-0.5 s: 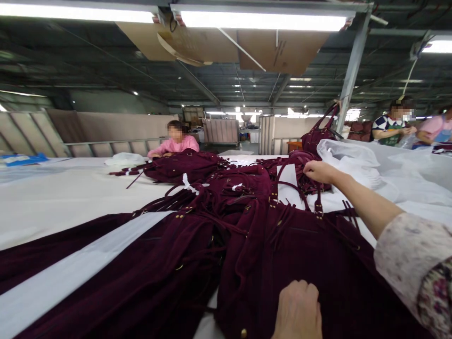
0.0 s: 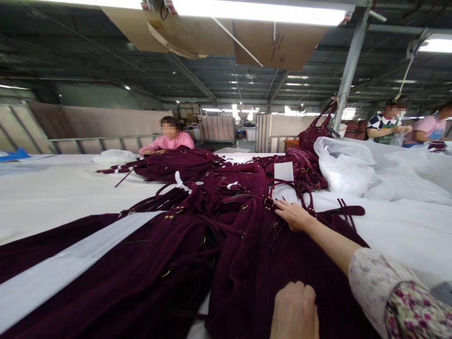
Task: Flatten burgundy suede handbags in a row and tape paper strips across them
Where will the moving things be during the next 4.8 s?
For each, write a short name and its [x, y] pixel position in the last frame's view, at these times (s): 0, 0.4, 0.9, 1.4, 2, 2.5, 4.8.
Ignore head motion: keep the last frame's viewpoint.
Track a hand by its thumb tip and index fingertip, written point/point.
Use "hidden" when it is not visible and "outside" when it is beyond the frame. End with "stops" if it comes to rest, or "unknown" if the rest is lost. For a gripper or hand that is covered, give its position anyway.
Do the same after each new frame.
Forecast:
burgundy suede handbag: [291, 264] [292, 264] [304, 272] [299, 271] [315, 282] [309, 270] [303, 257]
left hand: [313, 313]/[315, 307] [312, 312]/[313, 308] [314, 299]/[315, 301] [316, 296]/[314, 299] [331, 333]/[319, 307] outside/[306, 320] [295, 204]/[289, 201]
right hand: [290, 225]/[277, 217] [296, 182]/[299, 180] [354, 220]/[349, 219] [396, 304]/[391, 308] outside/[346, 336] outside/[332, 333] [310, 200]/[310, 196]

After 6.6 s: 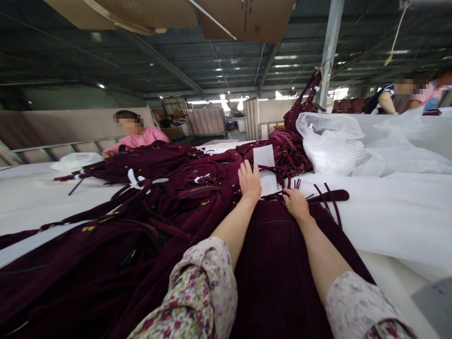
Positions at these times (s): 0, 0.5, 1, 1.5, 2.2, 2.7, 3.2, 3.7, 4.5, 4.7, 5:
burgundy suede handbag: [274, 256] [262, 256] [263, 242] [286, 261] [286, 265] [282, 267] [273, 273] [272, 279] [270, 284] stops
small white wrapping piece: hidden hidden hidden hidden hidden outside [286, 201] [271, 175] [281, 180] [285, 184] [283, 185]
left hand: [255, 182]/[255, 170] [250, 165]/[246, 150] [262, 152]/[262, 152] [270, 182]/[268, 172] [266, 177]/[267, 168] [264, 181]/[267, 172] [263, 187]/[269, 181] [272, 194]/[275, 172] [277, 187]/[278, 175] [279, 184]/[284, 191] [275, 183]/[281, 183]
right hand: [285, 195]/[283, 191] [284, 195]/[282, 191] [286, 188]/[283, 182] [396, 192]/[391, 200] outside outside [288, 210]/[287, 202] [287, 204]/[288, 199] [282, 196]/[282, 193] [285, 186]/[287, 193] [277, 190]/[283, 194]

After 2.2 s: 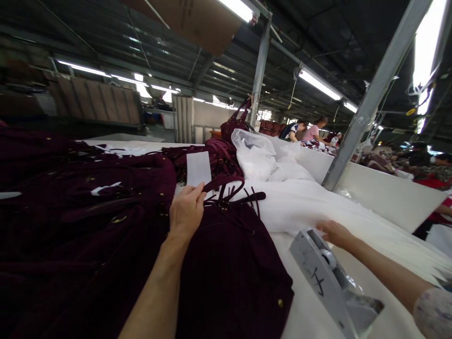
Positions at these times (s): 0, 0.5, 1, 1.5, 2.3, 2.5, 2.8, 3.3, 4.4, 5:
burgundy suede handbag: [219, 268] [216, 271] [207, 280] [206, 286] [205, 287] [207, 287] [205, 288] [204, 288] [207, 288] [199, 291]
small white wrapping piece: hidden [315, 208] [223, 212] [210, 191] [220, 194] [223, 197] [222, 198] [220, 197] [223, 200] [219, 152]
left hand: [203, 193]/[204, 184] [202, 197]/[204, 188] [201, 202]/[206, 197] [209, 207]/[212, 188] [214, 201]/[215, 190] [216, 198]/[220, 204] [212, 198]/[217, 197] [209, 200]/[216, 194] [212, 204]/[219, 201] [196, 207]/[200, 189]
right hand: [326, 237]/[318, 234] [316, 211]/[321, 213] [222, 220]/[221, 213] [222, 215]/[223, 211] [218, 207]/[218, 206] [220, 199]/[222, 205] [214, 203]/[219, 207] [215, 200]/[217, 202] [221, 194]/[224, 196] [212, 145]/[218, 149]

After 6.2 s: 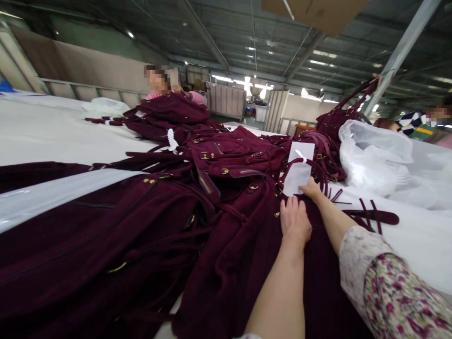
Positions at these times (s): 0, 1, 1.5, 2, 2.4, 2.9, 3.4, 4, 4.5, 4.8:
burgundy suede handbag: [286, 268] [305, 282] [287, 266] [318, 297] [316, 312] [334, 326] [336, 323] [342, 319] [352, 312] [352, 313]
long white paper strip: [299, 171] [321, 166] [307, 162] [324, 208] [324, 263] [337, 284] [343, 280] stops
left hand: [306, 214]/[303, 202] [311, 266]/[306, 247] [311, 285]/[306, 255] [307, 273]/[306, 245] [303, 312]/[314, 321] outside/[315, 327] outside/[312, 326] outside outside outside
right hand: [298, 183]/[304, 180] [325, 226]/[320, 223] [304, 170]/[306, 171] [330, 230]/[320, 221] [334, 273]/[317, 253] outside outside outside outside outside

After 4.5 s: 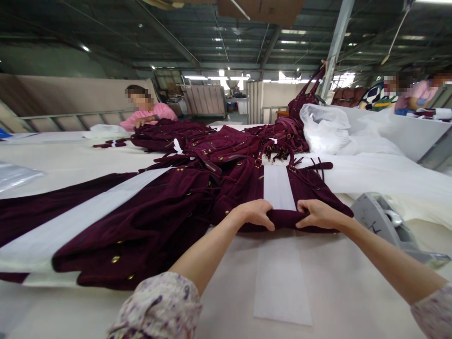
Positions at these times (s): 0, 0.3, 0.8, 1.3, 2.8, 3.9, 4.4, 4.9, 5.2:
burgundy suede handbag: [280, 198] [280, 198] [278, 193] [279, 192] [273, 191] [269, 190] [274, 191] [271, 189] [268, 191]
left hand: [274, 231]/[272, 219] [269, 217]/[272, 219] [270, 206]/[273, 200] [269, 204]/[272, 199] [299, 196]/[297, 193] [290, 205]/[289, 197] [281, 217]/[288, 211] [284, 224]/[285, 213] [303, 207]/[302, 204]
right hand: [299, 225]/[304, 216] [294, 221]/[297, 217] [289, 207]/[293, 199] [313, 202]/[311, 197] [325, 196]/[322, 194] [318, 204]/[320, 204] [331, 219]/[317, 207] [333, 221]/[312, 204] [332, 224]/[312, 205]

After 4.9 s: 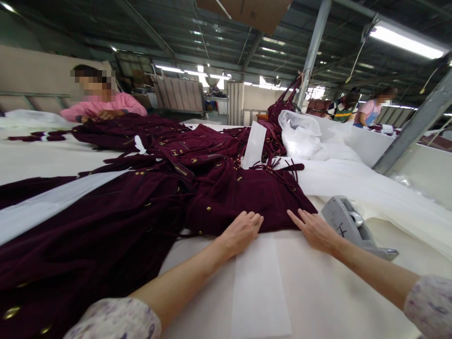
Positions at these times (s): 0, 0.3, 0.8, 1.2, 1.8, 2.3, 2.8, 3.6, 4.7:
burgundy suede handbag: [249, 199] [246, 200] [245, 201] [246, 202] [246, 199] [245, 200] [245, 200] [247, 204] [260, 205]
left hand: [262, 236]/[263, 223] [281, 216]/[280, 213] [288, 230]/[294, 217] [288, 230]/[294, 219] [288, 228]/[294, 217] [287, 228]/[293, 217] [287, 227]/[293, 219] [286, 233]/[293, 223] [217, 229]/[227, 220]
right hand: [308, 229]/[289, 212] [307, 231]/[289, 213] [295, 198]/[300, 195] [296, 196]/[299, 204] [306, 205]/[313, 209] [309, 208]/[308, 212] [315, 217]/[306, 210] [293, 215]/[290, 202] [263, 215]/[259, 212]

